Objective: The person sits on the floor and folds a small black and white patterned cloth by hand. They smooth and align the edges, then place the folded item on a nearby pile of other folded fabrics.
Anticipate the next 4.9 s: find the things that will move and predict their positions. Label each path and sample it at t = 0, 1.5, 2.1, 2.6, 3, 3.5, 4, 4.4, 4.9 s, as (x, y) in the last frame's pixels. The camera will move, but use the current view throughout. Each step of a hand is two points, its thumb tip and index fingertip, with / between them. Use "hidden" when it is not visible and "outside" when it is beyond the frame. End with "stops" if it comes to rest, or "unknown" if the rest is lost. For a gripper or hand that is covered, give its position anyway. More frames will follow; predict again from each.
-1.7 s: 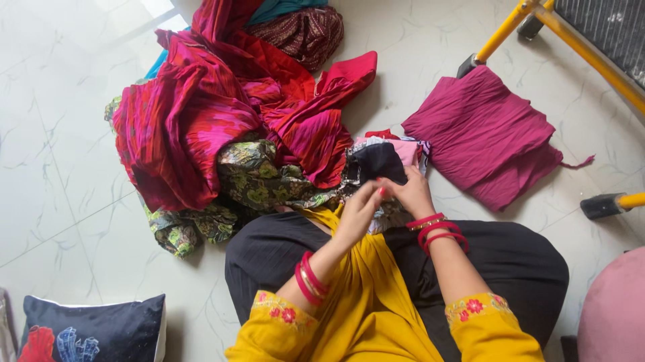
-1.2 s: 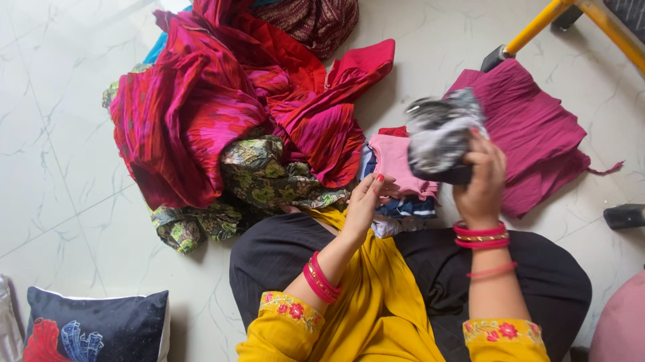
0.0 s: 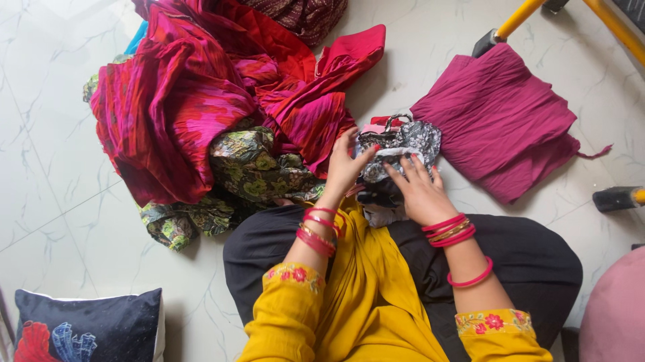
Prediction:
left hand: (369, 151)/(358, 137) (344, 124)/(343, 139) (352, 123)/(352, 131) (337, 130)/(338, 153) (360, 145)/(357, 143) (356, 136)/(363, 140) (362, 136)/(351, 141) (383, 140)/(368, 127) (367, 149)/(363, 126)
right hand: (411, 194)/(388, 165) (374, 187)/(394, 162) (374, 191)/(390, 159) (368, 189)/(385, 159) (363, 198)/(370, 165) (392, 177)/(396, 154) (417, 148)/(433, 127) (430, 144)/(445, 126) (429, 142)/(435, 135)

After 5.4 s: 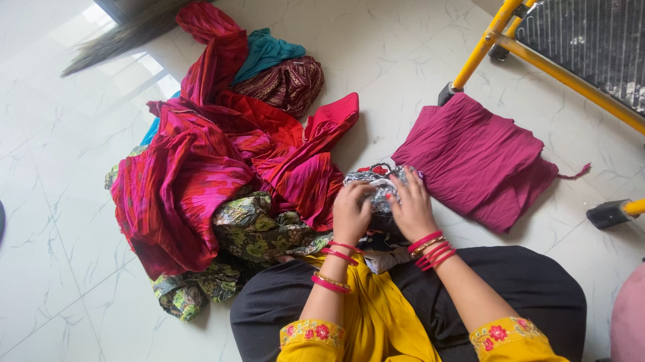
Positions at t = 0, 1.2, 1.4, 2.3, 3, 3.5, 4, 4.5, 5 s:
left hand: (366, 198)/(367, 186) (364, 202)/(358, 187) (366, 204)/(358, 186) (360, 192)/(359, 199) (373, 198)/(367, 192) (374, 199)/(382, 200) (373, 197)/(381, 187) (374, 196)/(375, 200) (371, 197)/(371, 199)
right hand: (392, 194)/(395, 175) (414, 184)/(404, 172) (414, 187)/(406, 172) (401, 190)/(397, 183) (400, 190)/(395, 183) (386, 200)/(385, 191) (385, 201)/(386, 197) (396, 197)/(398, 192) (399, 195)/(402, 185)

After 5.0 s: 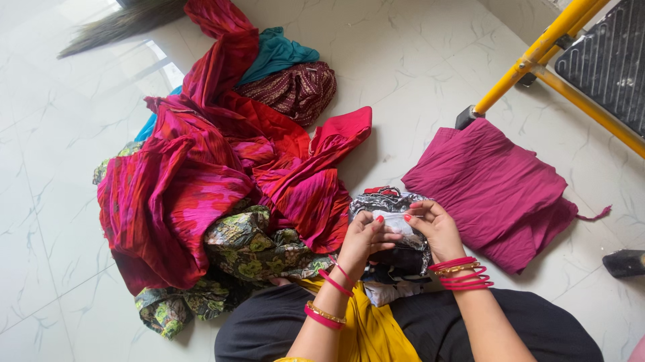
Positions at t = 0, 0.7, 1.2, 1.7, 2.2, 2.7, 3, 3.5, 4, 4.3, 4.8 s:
black and white patterned cloth: (391, 231) (392, 234) (385, 230) (386, 247) (384, 243) (386, 245) (386, 243) (386, 245) (390, 255) stops
left hand: (379, 218)/(379, 220) (373, 263)/(383, 220) (361, 257)/(363, 230) (373, 261)/(369, 240) (398, 273)/(384, 240) (400, 272)/(385, 242) (398, 267)/(383, 240) (398, 266)/(382, 234) (399, 267)/(381, 236) (401, 273)/(392, 244) (402, 272)/(394, 242)
right hand: (410, 218)/(413, 207) (413, 223)/(414, 206) (394, 266)/(379, 228) (384, 285)/(377, 248) (380, 286)/(378, 245) (384, 287)/(379, 245) (382, 286)/(381, 246) (383, 283)/(380, 245) (426, 253)/(416, 242) (407, 220)/(406, 209) (391, 204)/(393, 203)

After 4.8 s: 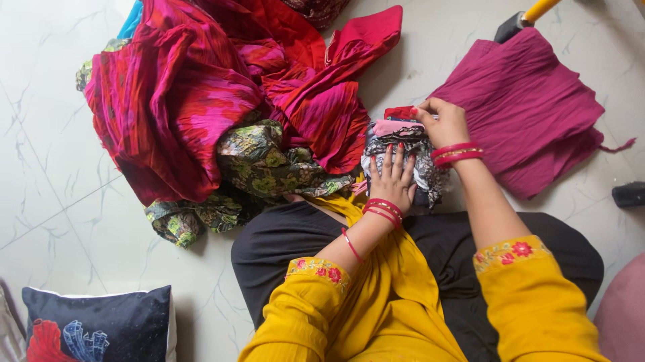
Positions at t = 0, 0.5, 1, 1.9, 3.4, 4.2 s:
left hand: (415, 186)/(411, 155) (413, 184)/(409, 154) (404, 183)/(402, 155) (389, 148)/(384, 139) (388, 143)/(387, 139) (380, 151)/(379, 145)
right hand: (417, 111)/(419, 111) (439, 164)/(448, 166) (403, 158)/(403, 131) (398, 147)/(402, 140) (392, 155)/(395, 143) (388, 157)/(389, 146)

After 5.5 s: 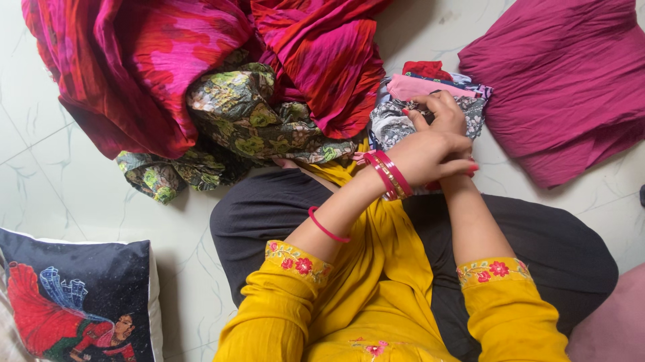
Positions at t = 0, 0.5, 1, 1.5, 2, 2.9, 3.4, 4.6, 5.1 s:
left hand: (469, 170)/(457, 160) (396, 87)/(409, 42) (401, 93)/(404, 82) (406, 88)/(409, 109) (408, 99)/(407, 109) (407, 94)/(410, 98) (405, 95)/(406, 96) (406, 103)/(398, 71) (407, 108)/(402, 67)
right hand: (411, 115)/(416, 99) (407, 113)/(414, 98) (407, 110)/(418, 103) (413, 110)/(420, 105) (406, 131)/(418, 122) (421, 110)/(421, 108) stops

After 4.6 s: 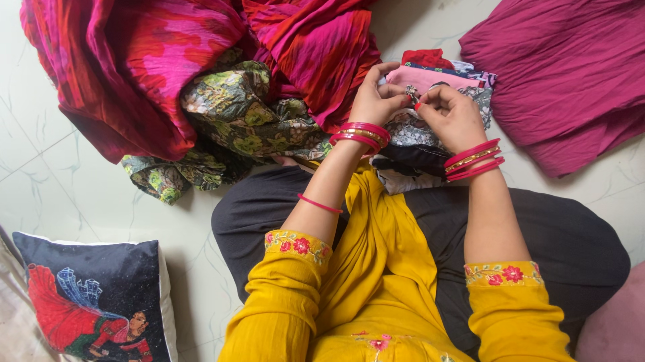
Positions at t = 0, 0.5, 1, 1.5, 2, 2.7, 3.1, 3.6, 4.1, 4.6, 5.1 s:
black and white patterned cloth: (425, 129) (425, 129) (425, 130) (425, 130) (425, 130) (425, 130) (424, 130) (428, 128) (436, 124) (438, 92) (439, 101)
left hand: (407, 98)/(397, 66) (407, 103)/(402, 62) (407, 107)/(407, 63) (413, 106)/(407, 65) (410, 104)/(405, 63) (410, 107)/(404, 58) (408, 103)/(403, 60) (410, 89)/(407, 57) (418, 91)/(424, 83) (427, 135)/(431, 106) (427, 162)/(430, 111)
right hand: (419, 109)/(421, 102) (419, 109)/(419, 105) (424, 107)/(422, 108) (422, 104)/(420, 108) (425, 100)/(423, 107) (425, 97)/(423, 107) (424, 96)/(424, 96) (468, 74)/(468, 58) (494, 114)/(492, 100) (479, 119)/(497, 91) (465, 121)/(511, 91)

